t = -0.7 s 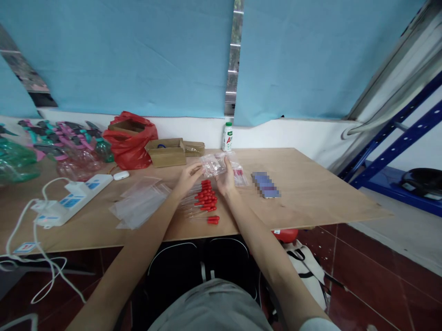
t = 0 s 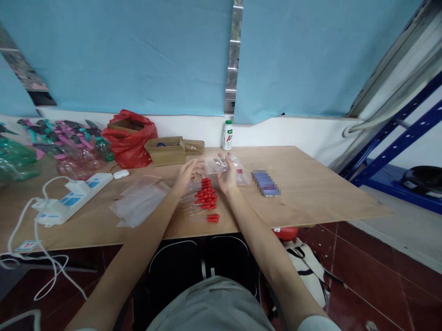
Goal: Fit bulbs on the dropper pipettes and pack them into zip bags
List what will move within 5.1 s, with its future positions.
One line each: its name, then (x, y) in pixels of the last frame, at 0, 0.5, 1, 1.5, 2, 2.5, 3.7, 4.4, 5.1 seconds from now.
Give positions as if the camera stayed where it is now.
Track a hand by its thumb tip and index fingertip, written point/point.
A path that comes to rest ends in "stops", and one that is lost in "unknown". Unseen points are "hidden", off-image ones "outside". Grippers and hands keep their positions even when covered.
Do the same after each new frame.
dropper pipette with red bulb: hidden (198, 179) (198, 177) (193, 159) (208, 165) (207, 167) (226, 165) stops
dropper pipette with red bulb: hidden hidden hidden hidden hidden hidden hidden (199, 182) (194, 171)
left hand: (198, 160)/(204, 162) (207, 179)/(208, 178) (206, 178)/(206, 176) (188, 158)/(184, 157) (206, 168)/(198, 164) (203, 166)/(199, 167) (198, 163)/(202, 164) (207, 180)/(208, 182) (203, 173)/(203, 166)

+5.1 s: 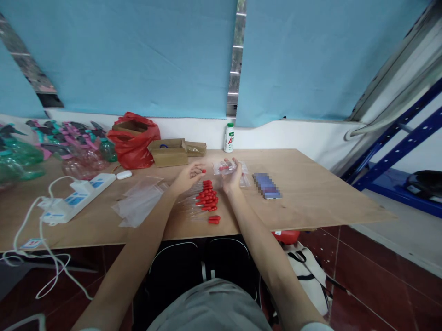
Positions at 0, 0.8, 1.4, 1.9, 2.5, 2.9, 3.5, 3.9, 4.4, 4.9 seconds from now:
clear zip bag: (228, 167) (223, 171) (212, 189) (210, 191) (218, 188) (227, 186) (227, 187) (226, 187) (219, 188) (210, 192)
dropper pipette with red bulb: (196, 173) (199, 166) (203, 191) (200, 193) hidden hidden hidden hidden hidden hidden
dropper pipette with red bulb: hidden hidden hidden hidden hidden (196, 196) (194, 196) (187, 184) (205, 190) (202, 195)
left hand: (205, 175)/(205, 167) (196, 164)/(190, 163) (204, 189)/(197, 190) (201, 190)/(204, 187) (195, 190)/(198, 187) (202, 199)/(207, 193) (201, 199)/(203, 196) (178, 184)/(175, 183) (198, 193)/(193, 192) (200, 197)/(200, 194)
right hand: (235, 160)/(233, 159) (232, 164)/(233, 161) (220, 181)/(223, 171) (216, 184)/(217, 175) (228, 180)/(227, 171) (236, 178)/(234, 170) (235, 179)/(234, 171) (236, 178)/(234, 170) (227, 181)/(228, 170) (222, 182)/(222, 172)

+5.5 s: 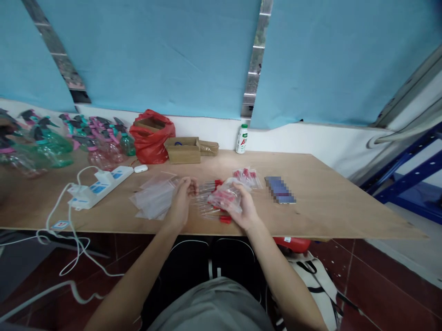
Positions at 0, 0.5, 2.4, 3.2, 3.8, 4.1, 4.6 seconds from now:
clear zip bag: (227, 197) (219, 204) (196, 190) (187, 191) (187, 188) (186, 190) (194, 192)
dropper pipette with red bulb: (217, 217) (217, 217) (217, 217) (217, 217) (220, 214) (226, 200) (208, 199)
left hand: (190, 179)/(196, 183) (213, 192)/(208, 192) (183, 181)/(179, 187) (179, 184)/(184, 174) (162, 183)/(183, 171) (175, 182)/(182, 175) (191, 188)/(199, 176)
right hand: (231, 184)/(224, 183) (225, 185)/(217, 191) (216, 195)/(216, 196) (219, 210)/(221, 208) (230, 216)/(231, 215) (237, 204)/(236, 205) (212, 204)/(210, 204)

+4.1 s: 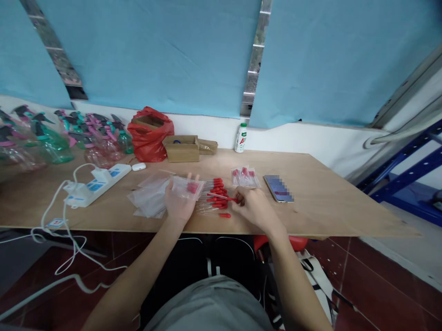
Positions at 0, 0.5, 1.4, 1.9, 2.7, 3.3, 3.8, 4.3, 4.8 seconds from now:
clear zip bag: (184, 188) (193, 190) (186, 187) (186, 187) (187, 187) (192, 189) (198, 191) (228, 194) (206, 202)
dropper pipette with red bulb: (224, 198) (207, 197) hidden hidden hidden hidden hidden hidden hidden
dropper pipette with red bulb: (218, 214) (218, 212) (219, 207) (217, 202) (213, 195) (203, 196) hidden hidden hidden
left hand: (174, 180)/(180, 173) (189, 185)/(197, 174) (175, 178)/(183, 169) (175, 180)/(181, 171) (180, 182)/(184, 172) (191, 186)/(200, 173) (194, 185)/(206, 176) (205, 191)/(209, 232) (203, 182)/(202, 191)
right hand: (235, 202)/(234, 203) (210, 202)/(208, 202) (226, 210)/(222, 210) (222, 205)/(217, 204) (219, 199)/(216, 199) (207, 203)/(208, 199) (220, 199)/(212, 182) (235, 184)/(236, 184) (220, 191)/(219, 193)

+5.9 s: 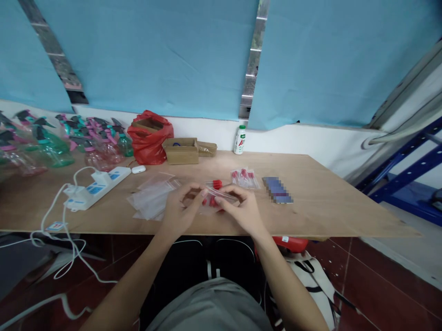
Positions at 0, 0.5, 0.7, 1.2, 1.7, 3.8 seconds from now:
left hand: (208, 191)/(208, 193) (212, 197)/(214, 200) (213, 199)/(215, 200) (208, 193)/(210, 193) (207, 189)/(209, 193) (206, 186)/(210, 192)

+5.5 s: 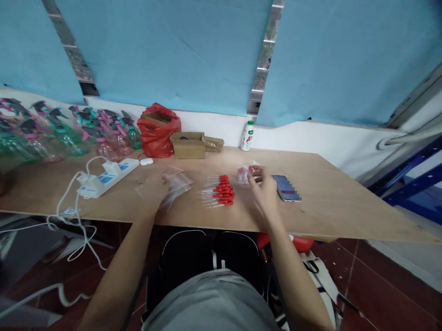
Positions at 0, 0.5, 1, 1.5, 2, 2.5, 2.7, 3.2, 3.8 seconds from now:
clear zip bag: (169, 182) (192, 171) (219, 180) (213, 183) (213, 182) (220, 181) (218, 180) (215, 174) (224, 178)
left hand: (168, 180)/(168, 179) (182, 169)/(185, 167) (200, 185)/(211, 183) (221, 192)/(218, 198) (221, 194)/(220, 196) (217, 192)/(218, 196) (218, 196)/(219, 197) (211, 188)/(211, 189) (220, 195)/(221, 199)
right hand: (250, 174)/(251, 167) (238, 176)/(233, 180) (235, 180)/(238, 182) (220, 188)/(219, 191) (220, 190)/(220, 189) (220, 191)/(225, 191) (222, 195)/(225, 193) (224, 193)/(227, 190) (227, 191)/(227, 183)

